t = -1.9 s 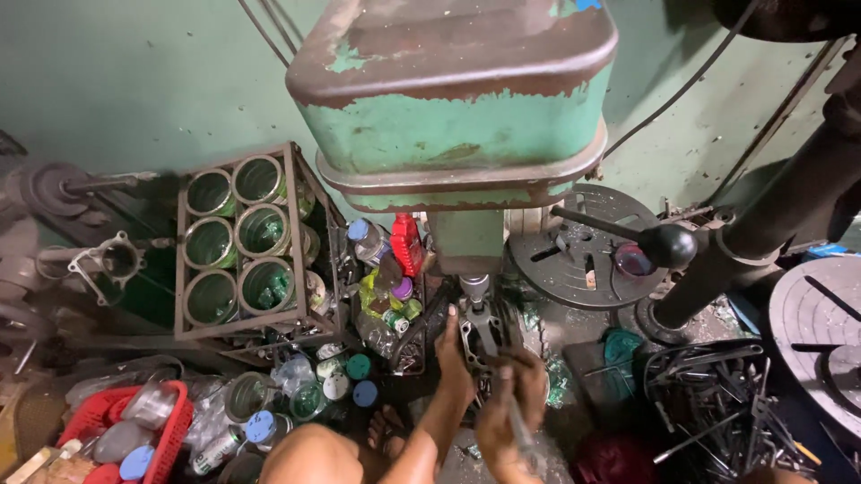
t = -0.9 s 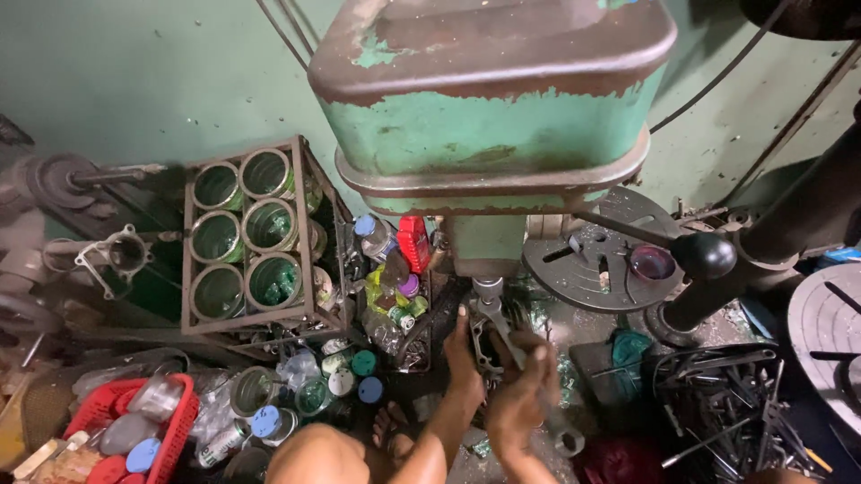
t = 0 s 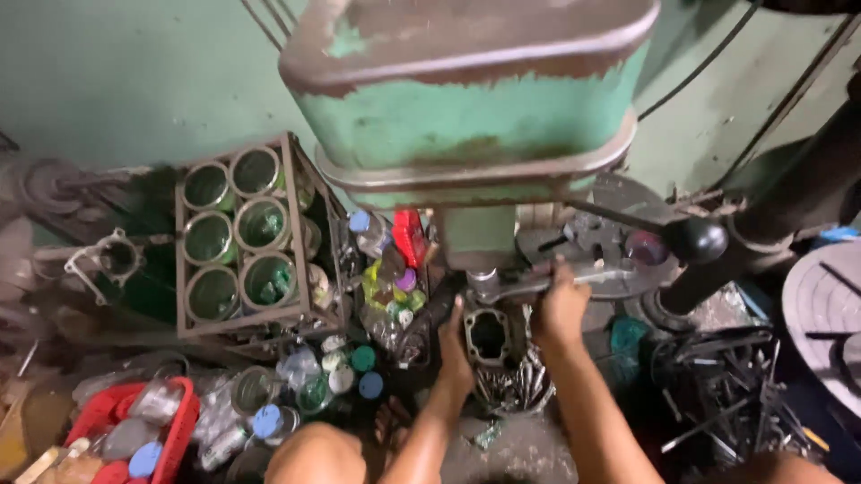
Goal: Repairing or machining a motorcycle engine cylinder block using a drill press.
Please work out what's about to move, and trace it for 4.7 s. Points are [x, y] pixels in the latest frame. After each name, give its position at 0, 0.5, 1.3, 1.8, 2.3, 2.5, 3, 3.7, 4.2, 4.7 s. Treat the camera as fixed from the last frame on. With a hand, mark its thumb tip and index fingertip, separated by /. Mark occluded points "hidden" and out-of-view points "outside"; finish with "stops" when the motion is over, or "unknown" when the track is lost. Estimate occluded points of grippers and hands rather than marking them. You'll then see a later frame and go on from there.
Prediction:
steel combination wrench: [554, 281] [540, 284] [598, 308] [500, 392] [542, 363] [542, 269] [539, 324] [523, 327] [524, 325] [530, 322]
left hand: [457, 304]/[467, 313] [463, 310]/[484, 316] [463, 308]/[475, 317] [469, 329]/[475, 328] [456, 313]/[476, 326] [453, 315]/[451, 317] [465, 310]/[480, 315] [398, 180]/[389, 165] [484, 276]/[477, 279] [506, 278]/[484, 271]
right hand: [566, 267]/[543, 277] [568, 285]/[566, 265] [618, 286]/[578, 313] [495, 371]/[486, 358] [552, 335]/[536, 332] [554, 246]/[550, 269] [528, 330]/[534, 333] [516, 339]/[511, 327] [516, 338]/[526, 323] [521, 339]/[521, 313]

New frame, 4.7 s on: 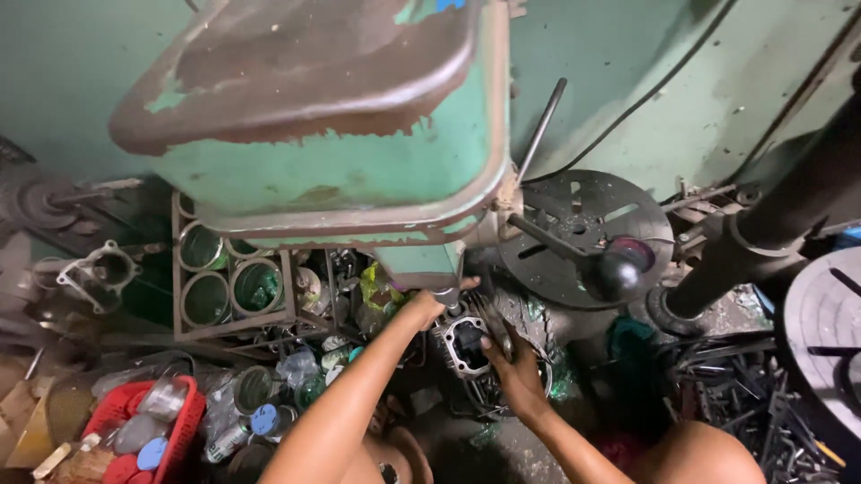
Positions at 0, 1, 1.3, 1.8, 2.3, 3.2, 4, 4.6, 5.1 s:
finned metal engine cylinder block: [471, 343] [470, 342] [468, 341] [470, 342] [467, 343] [475, 339] [444, 336] [467, 340] [465, 339]
left hand: [474, 283]/[460, 276] [480, 287]/[465, 285] [478, 284]/[467, 285] [480, 281]/[462, 276] [480, 276]/[456, 268] [494, 361]/[494, 350] [604, 282]/[586, 263] [437, 343]/[427, 335] [414, 331]/[434, 323]
right hand: [484, 343]/[489, 318] [482, 341]/[490, 320] [482, 343]/[489, 321] [482, 344]/[489, 321] [482, 341]/[487, 318] [481, 341]/[478, 329] [496, 346]/[495, 336] [480, 338]/[482, 328] [483, 337]/[484, 318]

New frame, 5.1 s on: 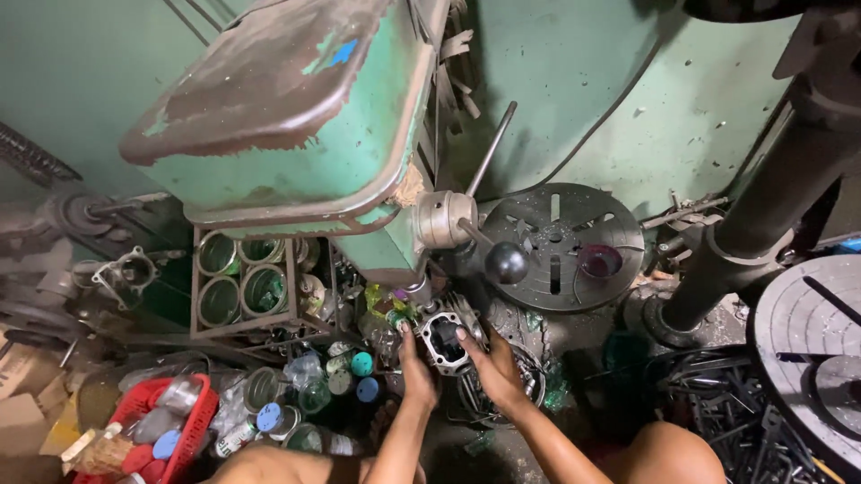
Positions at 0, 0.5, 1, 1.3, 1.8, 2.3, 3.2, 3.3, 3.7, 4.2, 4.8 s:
left hand: [403, 331]/[425, 323] [398, 309]/[402, 305] [451, 272]/[429, 262] [451, 269]/[440, 263] [457, 270]/[448, 266] [457, 273]/[456, 274] stops

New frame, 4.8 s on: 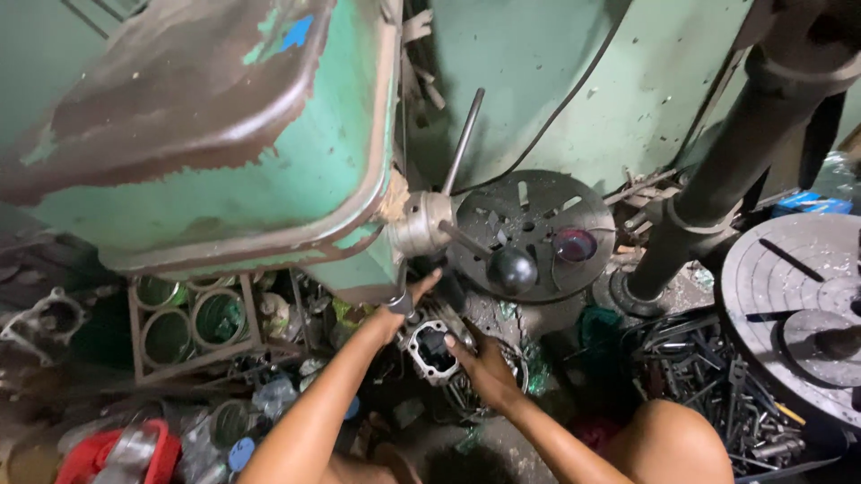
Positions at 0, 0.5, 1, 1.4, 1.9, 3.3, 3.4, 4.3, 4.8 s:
left hand: [436, 276]/[431, 275] [434, 277]/[433, 276] [438, 277]/[431, 275] [435, 280]/[427, 281] [366, 329]/[365, 327] [561, 287]/[562, 256] [544, 320]/[544, 283] [382, 342]/[410, 333] [383, 340]/[400, 339]
right hand: [445, 341]/[450, 315] [446, 344]/[460, 320] [445, 343]/[453, 317] [442, 345]/[454, 321] [441, 345]/[438, 330] [450, 344]/[450, 335] [452, 345]/[451, 336] [441, 344]/[445, 323] [442, 343]/[447, 317]

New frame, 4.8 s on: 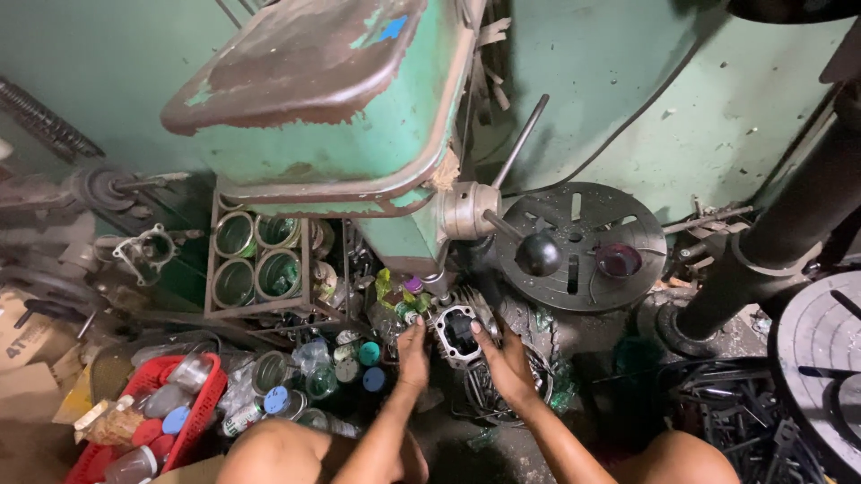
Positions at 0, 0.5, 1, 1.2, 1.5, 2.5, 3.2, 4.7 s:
finned metal engine cylinder block: [461, 332] [464, 331] [466, 333] [468, 333] [468, 336] [469, 334] [467, 337] [470, 372]
left hand: [418, 321]/[433, 323] [461, 264]/[442, 253] [472, 265]/[465, 263] [472, 267]/[470, 274] [473, 270]/[472, 275] [475, 269]/[473, 278] [479, 269]/[471, 268] [449, 293]/[449, 291]
right hand: [475, 327]/[483, 307] [476, 328]/[487, 309] [477, 328]/[488, 312] [479, 329]/[492, 312] [480, 331]/[489, 312] [479, 335]/[495, 317] [480, 333]/[496, 318] [481, 366]/[486, 368]

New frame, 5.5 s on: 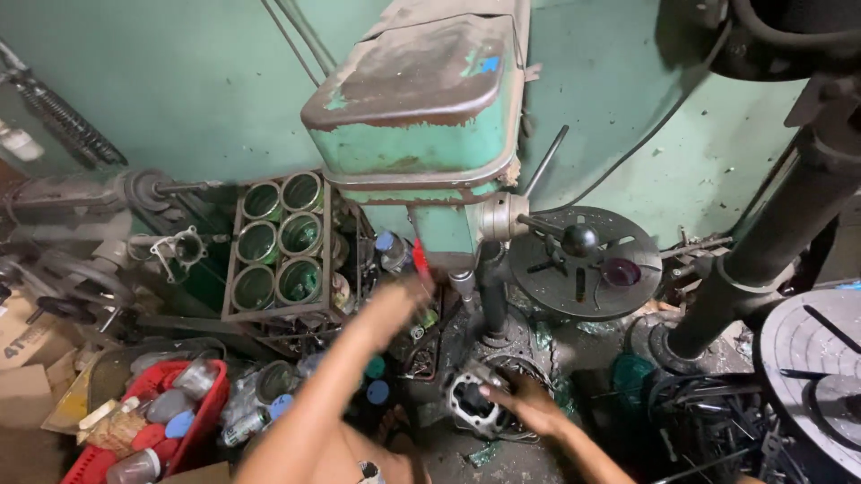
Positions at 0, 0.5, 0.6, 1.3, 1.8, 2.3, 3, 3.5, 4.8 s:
finned metal engine cylinder block: [478, 399] [482, 405] [476, 393] [550, 427] [567, 411] [557, 397] [551, 396] [550, 399] [524, 429]
steel combination wrench: hidden hidden [572, 371] [591, 411] [606, 418] [592, 418] [583, 416] [580, 420] [542, 451]
left hand: [420, 277]/[420, 289] [447, 376]/[479, 376] [447, 374]/[470, 363] [552, 454]/[555, 389] [571, 446]/[575, 417] [602, 306]/[602, 275] [613, 293]/[601, 279] [624, 301]/[630, 283] [521, 432]/[533, 388]
right hand: [480, 392]/[494, 370] [518, 368]/[525, 340] [549, 364]/[543, 374] [592, 406]/[560, 398] [603, 409]/[570, 395] [606, 398]/[571, 377] [591, 393]/[557, 376] [585, 395]/[553, 383] [546, 421]/[517, 422]

